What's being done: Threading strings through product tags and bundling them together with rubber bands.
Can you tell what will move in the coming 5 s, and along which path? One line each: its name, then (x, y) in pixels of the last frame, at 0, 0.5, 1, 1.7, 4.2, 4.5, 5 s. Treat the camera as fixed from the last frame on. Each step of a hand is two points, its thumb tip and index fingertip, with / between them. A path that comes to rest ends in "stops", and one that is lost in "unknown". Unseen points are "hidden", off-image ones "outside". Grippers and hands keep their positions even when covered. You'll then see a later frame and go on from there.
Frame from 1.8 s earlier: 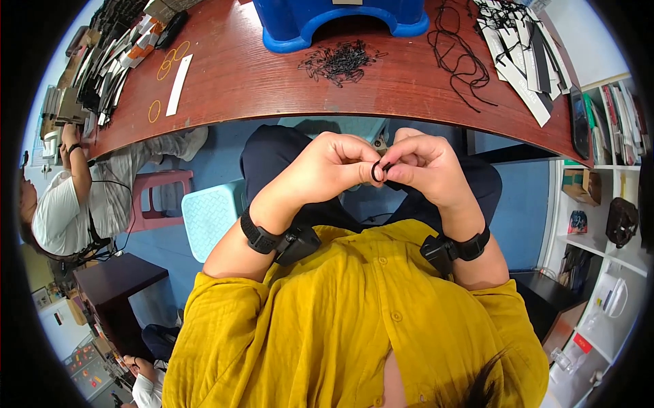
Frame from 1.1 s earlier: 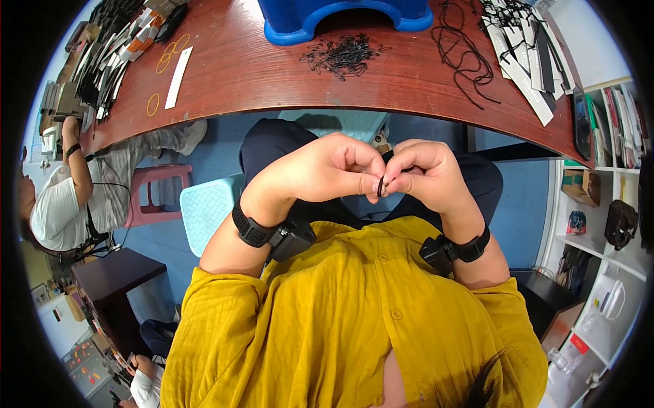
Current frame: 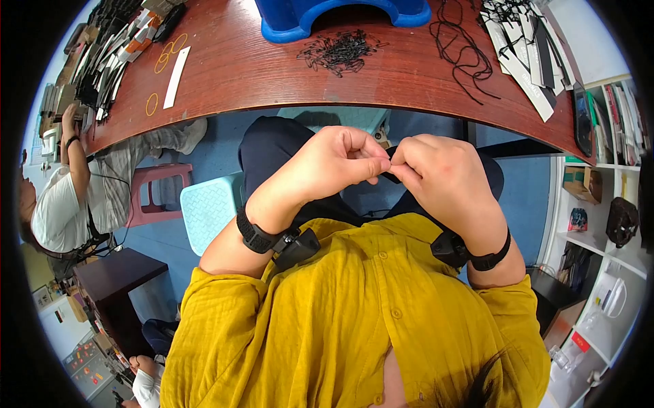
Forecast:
black string with pin: (390, 163) (403, 155) (407, 157) (405, 157) (380, 149) (378, 150) (374, 139)
left hand: (386, 163)/(384, 167) (386, 158)/(384, 165) (387, 157)/(381, 157) (380, 156)/(383, 149) (363, 142)/(375, 132) (359, 139)/(366, 144) (355, 135)/(358, 137)
right hand: (397, 168)/(408, 164) (393, 173)/(397, 156) (394, 168)/(397, 161) (395, 161)/(402, 157) (388, 159)/(389, 169) (392, 158)/(392, 166) (391, 148)/(390, 158)

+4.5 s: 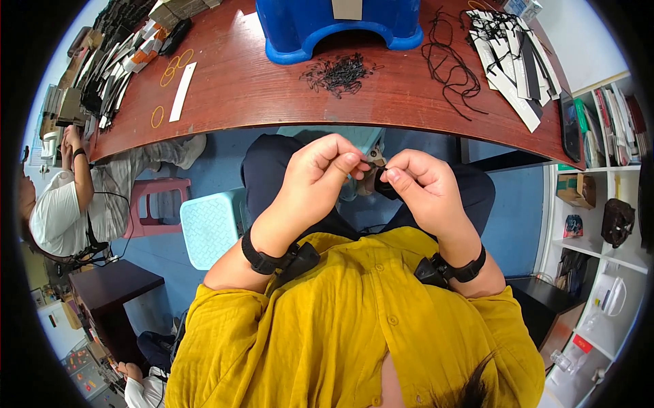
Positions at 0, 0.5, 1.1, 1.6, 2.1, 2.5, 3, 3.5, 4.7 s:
black string with pin: (374, 165) (371, 156) (363, 175) (357, 70) outside outside outside outside outside
beige and white product tag: (347, 9) (347, 9) (347, 9) (347, 9) (347, 9) (347, 9) outside outside (375, 19)
left hand: (357, 156)/(363, 160) (353, 152)/(356, 154) (359, 173)/(354, 168) (348, 94)/(349, 97) (358, 54)/(364, 60) (341, 25)/(336, 4) outside outside outside
right hand: (388, 173)/(388, 180) (387, 163)/(386, 172) (370, 171)/(370, 180) (394, 27)/(369, 37) outside outside outside outside outside

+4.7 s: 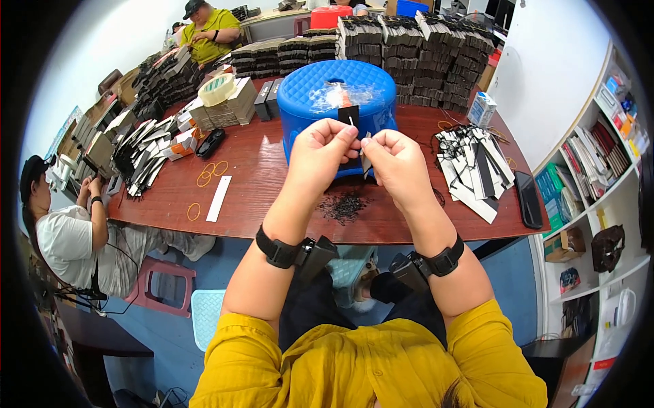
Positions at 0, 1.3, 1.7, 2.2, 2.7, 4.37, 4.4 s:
black string with pin: (361, 142) (385, 292) (385, 284) (369, 264) (374, 262) hidden hidden
beige and white product tag: (367, 158) hidden (374, 304) (396, 286) (417, 289) (429, 166) (429, 166)
left hand: (352, 127)/(354, 133) (374, 299)/(381, 288) (371, 275)/(377, 280) (351, 254)/(354, 259) (352, 246)/(357, 252) (222, 202)/(214, 196) (221, 201)/(213, 195)
right hand: (363, 138)/(364, 152) (377, 297)/(377, 277) (381, 282)/(377, 292) (393, 297)/(400, 288) (413, 304)/(418, 293) (493, 155)/(496, 146) (492, 157)/(495, 147)

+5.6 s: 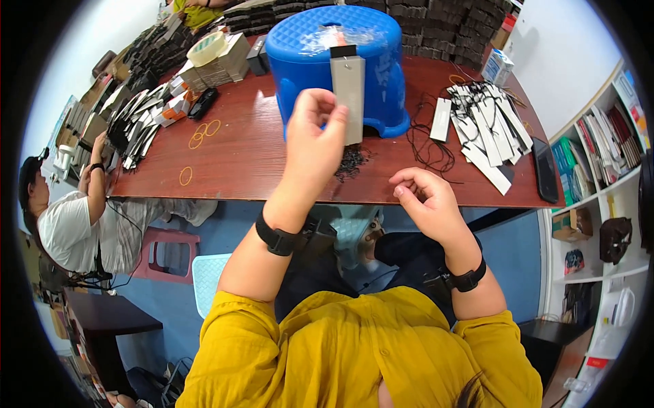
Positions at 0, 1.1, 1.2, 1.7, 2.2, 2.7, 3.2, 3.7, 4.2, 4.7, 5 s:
black string: (424, 168) (433, 194) (438, 192) (479, 189) (447, 208) (373, 230) (376, 232) (375, 224) (378, 220) (385, 210) (378, 216)
small black safety pin: hidden hidden hidden hidden hidden hidden hidden hidden hidden (325, 155) (371, 211)
left hand: (346, 107)/(339, 101) (426, 178)/(433, 185) (422, 168)/(429, 173) (413, 157)/(419, 161) (366, 192)/(368, 192) (370, 233)/(374, 224) (368, 233)/(371, 227) (322, 173)/(324, 168) (310, 156)/(309, 154) (316, 164)/(321, 155) (363, 216)/(368, 204)
right hand: (400, 189)/(397, 181) (441, 211)/(438, 206) (454, 216)/(450, 212) (546, 225)/(545, 223) (556, 219)/(552, 217) (381, 233)/(383, 219) (378, 231)/(375, 227) (379, 234)/(379, 235) (379, 230)/(378, 234) (386, 218)/(383, 226) (379, 223)/(375, 234)

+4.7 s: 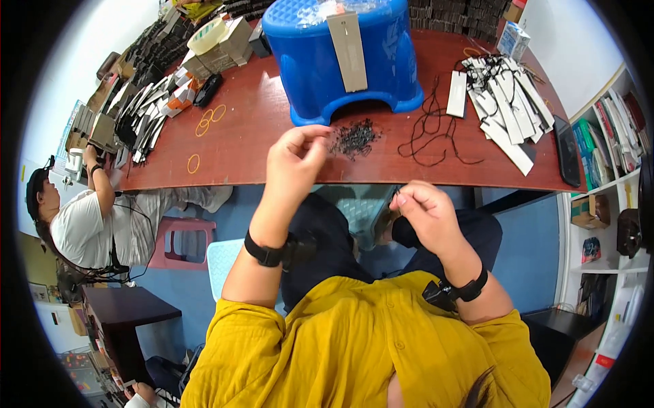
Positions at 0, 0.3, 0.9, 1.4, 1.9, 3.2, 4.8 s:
black string: (396, 191) (389, 197) (389, 203) (388, 204) (390, 204) (386, 208) (378, 215)
small black safety pin: (331, 134) (382, 192) (387, 202) (382, 203) (389, 206) (380, 207) hidden
left hand: (322, 144)/(327, 133) (373, 197)/(379, 184) (381, 207)/(383, 199) (376, 205)/(382, 191) (377, 209)/(370, 204) (383, 213)/(387, 205) (371, 221)/(369, 217)
right hand: (398, 199)/(396, 207) (391, 205)/(388, 217) (390, 211)/(385, 220) (391, 213)/(388, 226) (393, 212)/(390, 226) (387, 219)/(387, 221) (382, 219)/(388, 218)

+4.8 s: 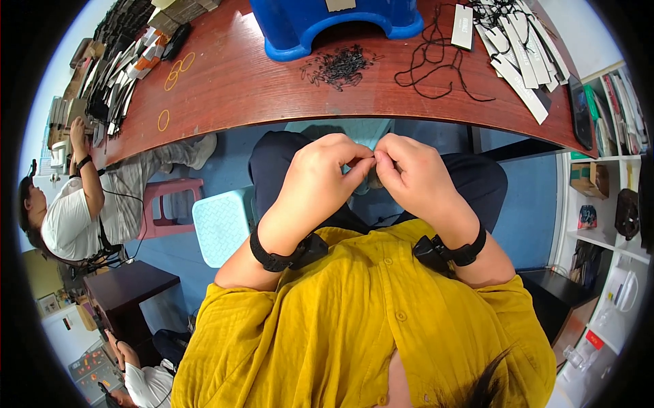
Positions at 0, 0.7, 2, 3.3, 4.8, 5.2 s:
black string: (373, 155) (371, 174) (379, 177) (396, 164) (384, 173) (375, 158)
left hand: (365, 162)/(362, 157) (372, 173)/(371, 176) (373, 178)/(371, 179) (370, 163)/(374, 157) (375, 154)/(378, 147) (372, 168)/(382, 148)
right hand: (378, 159)/(384, 159) (381, 169)/(385, 156) (389, 184)/(389, 174) (384, 170)/(390, 163) (383, 161)/(383, 157) (382, 158)/(377, 157)

